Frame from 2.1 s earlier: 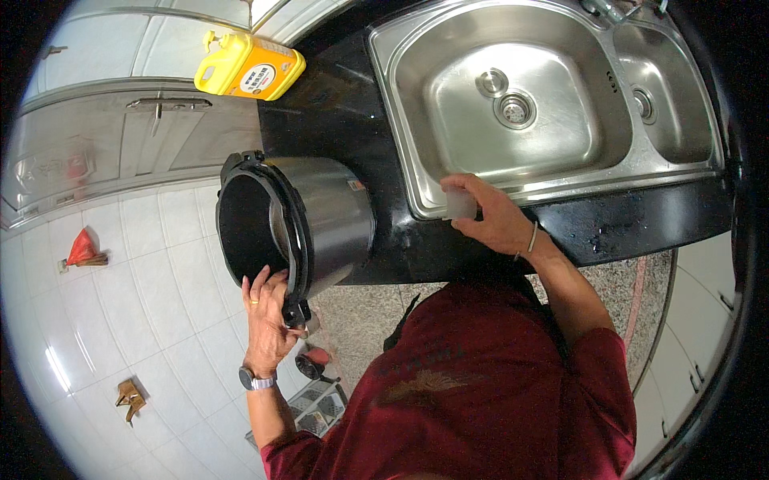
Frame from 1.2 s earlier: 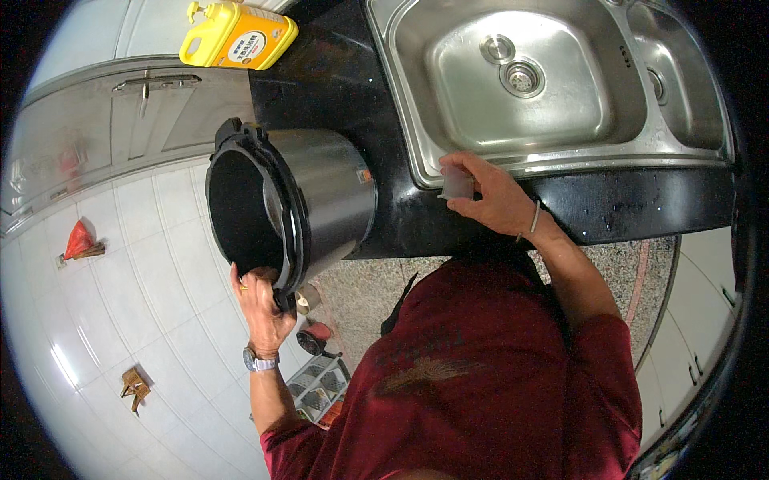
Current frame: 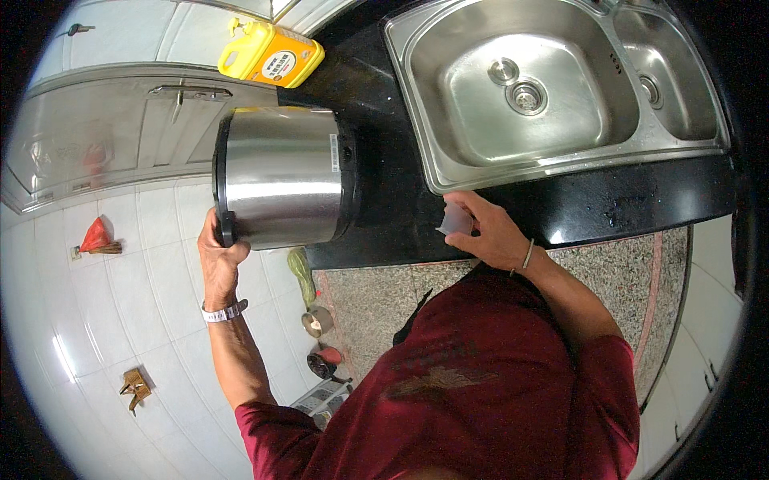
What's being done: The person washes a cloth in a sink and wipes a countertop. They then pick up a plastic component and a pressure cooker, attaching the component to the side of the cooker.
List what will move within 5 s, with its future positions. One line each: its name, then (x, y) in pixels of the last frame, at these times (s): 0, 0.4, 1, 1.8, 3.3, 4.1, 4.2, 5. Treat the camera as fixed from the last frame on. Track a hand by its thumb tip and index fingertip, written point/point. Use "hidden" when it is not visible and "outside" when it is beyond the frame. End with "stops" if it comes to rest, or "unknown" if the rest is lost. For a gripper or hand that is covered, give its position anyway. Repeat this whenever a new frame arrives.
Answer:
stainless steel pressure cooker: (284, 176) (283, 179) (281, 184) (283, 169) (265, 175) (266, 163) stops
small translucent plastic collector cup: (457, 220) (450, 221) (450, 220) (355, 224) (314, 223) (234, 210) stops
left hand: (240, 244)/(236, 222) (244, 249)/(239, 221) (251, 257)/(243, 226) (259, 206)/(243, 196) (215, 232)/(224, 207) (218, 217)/(230, 197) (217, 218)/(230, 197) (196, 216)/(225, 197)
right hand: (450, 240)/(449, 199) (444, 242)/(441, 200) (446, 240)/(442, 200) (361, 245)/(339, 199) (322, 243)/(301, 199) (247, 211)/(236, 192) (246, 211)/(235, 193) (239, 212)/(233, 198)

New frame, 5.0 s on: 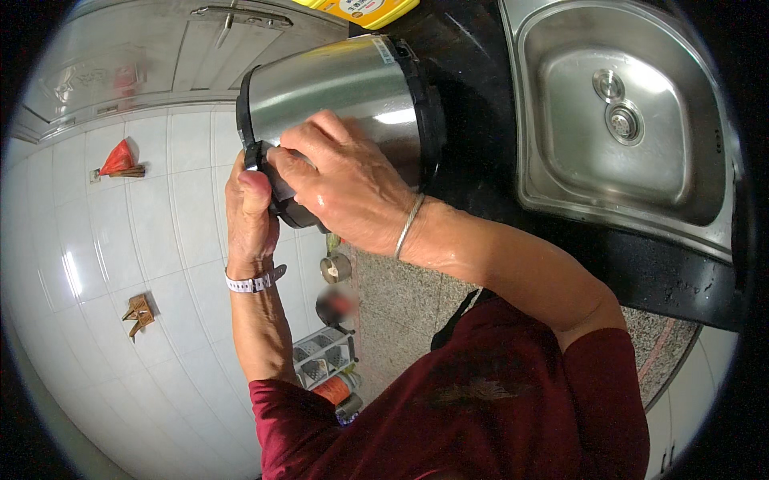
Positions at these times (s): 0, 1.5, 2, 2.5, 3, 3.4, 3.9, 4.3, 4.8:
stainless steel pressure cooker: (339, 122) (336, 120) (336, 125) (353, 143) (404, 170) (402, 173) (429, 168) (413, 183) (438, 176)
small translucent plastic collector cup: (284, 182) hidden hidden (410, 142) (480, 158) (479, 187) (488, 188) (495, 200) (495, 211)
left hand: (236, 183)/(276, 151) (215, 184)/(270, 152) (220, 179)/(270, 151) (318, 229)/(301, 180) (407, 298)/(386, 256) (397, 323)/(392, 247) (465, 183)/(439, 143) (400, 312)/(421, 259) (467, 228)/(433, 156)
right hand: (297, 184)/(291, 163) (295, 182)/(289, 160) (291, 183)/(279, 159) (415, 171)/(399, 120) (485, 186)/(478, 127) (476, 213)/(475, 156) (480, 214)/(485, 159) (484, 226)/(491, 171) (482, 236)/(494, 184)

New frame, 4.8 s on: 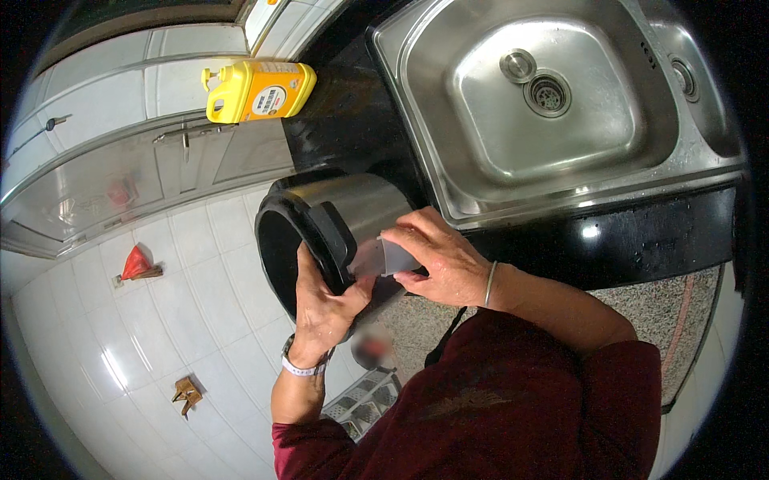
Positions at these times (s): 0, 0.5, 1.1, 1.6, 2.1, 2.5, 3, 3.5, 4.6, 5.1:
stainless steel pressure cooker: (339, 247) (331, 274) (311, 275) (308, 276) (308, 274) stops
small translucent plastic collector cup: (400, 256) (344, 262) (277, 273) (256, 271) (253, 270) (252, 268) (252, 265) (252, 264) (258, 268) (259, 273)
left hand: (373, 279)/(334, 231) (296, 327)/(266, 260) (255, 315)/(234, 254) (253, 313)/(235, 253) (252, 311)/(237, 254) (252, 309)/(237, 253) (251, 306)/(237, 249) (251, 308)/(235, 250) (252, 309)/(237, 253) (245, 286)/(236, 251)
right hand: (399, 278)/(386, 236) (356, 282)/(335, 241) (289, 288)/(274, 254) (265, 283)/(257, 253) (261, 285)/(251, 254) (258, 284)/(251, 255) (257, 279)/(246, 247) (256, 275)/(250, 246) (271, 287)/(255, 247) (278, 295)/(250, 253)

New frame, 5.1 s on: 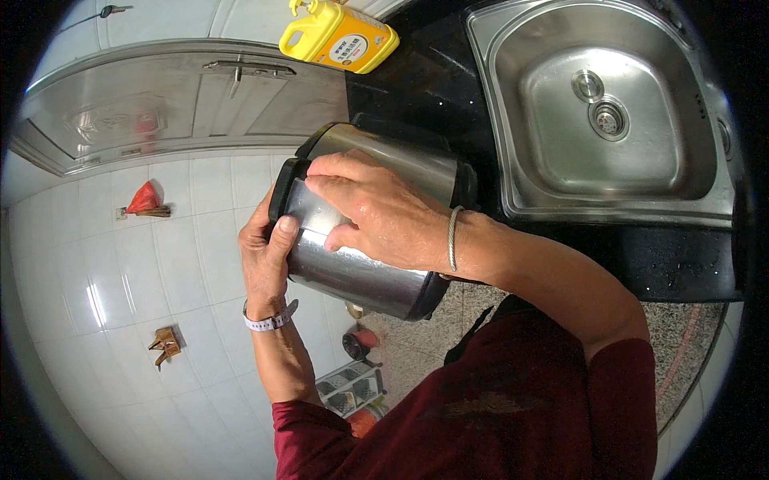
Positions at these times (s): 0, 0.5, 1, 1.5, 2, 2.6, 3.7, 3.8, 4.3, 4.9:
right hand: (333, 240)/(314, 182) (328, 234)/(318, 186) (334, 237)/(313, 181) (326, 235)/(308, 180) (324, 227)/(303, 183) (323, 234)/(301, 196) (325, 231)/(306, 187) (324, 230)/(308, 187) (326, 238)/(306, 196) (323, 233)/(302, 202)

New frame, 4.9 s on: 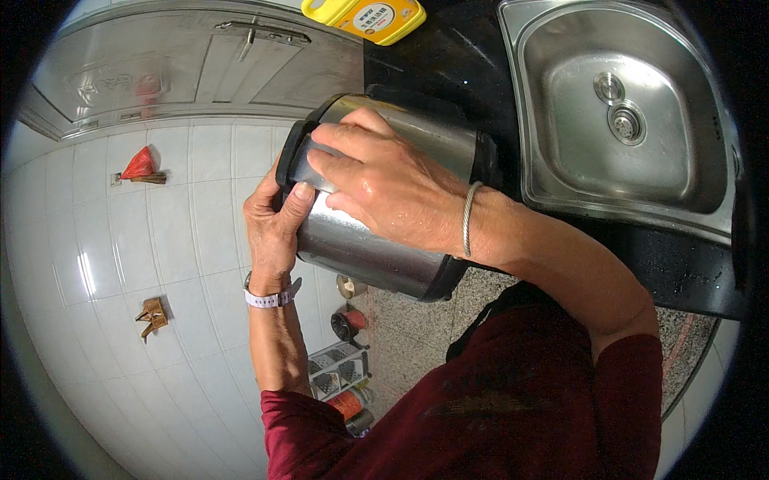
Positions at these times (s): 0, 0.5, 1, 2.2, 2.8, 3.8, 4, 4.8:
stainless steel pressure cooker: (384, 197) (389, 196) (387, 198) (389, 198) (387, 199) (386, 216) (383, 218) (386, 211)
small translucent plastic collector cup: (320, 168) (322, 169) (322, 169) (325, 170) (321, 171) (329, 188) (325, 191) (348, 155)
left hand: (313, 187)/(299, 152) (316, 188)/(304, 153) (313, 189)/(302, 155) (312, 189)/(303, 158) (308, 189)/(299, 157) (309, 204)/(302, 169) (310, 207)/(303, 171) (329, 163)/(339, 123)
right hand: (337, 199)/(318, 162) (344, 193)/(332, 169) (341, 190)/(334, 171) (345, 199)/(328, 157) (336, 197)/(319, 161) (353, 220)/(299, 138) (345, 226)/(298, 141) (356, 202)/(326, 102)

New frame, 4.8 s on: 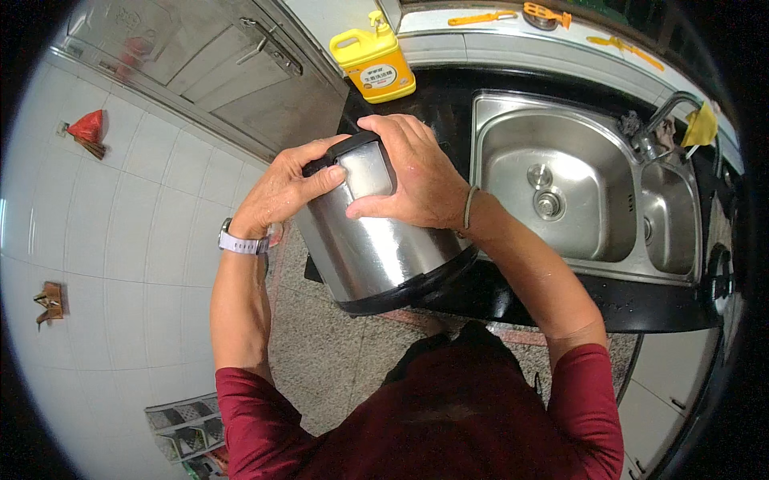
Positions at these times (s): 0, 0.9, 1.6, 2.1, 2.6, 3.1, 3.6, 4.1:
left hand: (347, 174)/(353, 147) (339, 162)/(343, 153) (341, 169)/(342, 153) (345, 176)/(348, 153) (347, 183)/(350, 154) (344, 183)/(347, 157) stops
right hand: (355, 215)/(366, 123) (347, 221)/(382, 176) (356, 207)/(385, 182) (357, 211)/(385, 189) (363, 213)/(388, 186) (358, 213)/(387, 191) (351, 210)/(381, 187) (355, 203)/(383, 182)

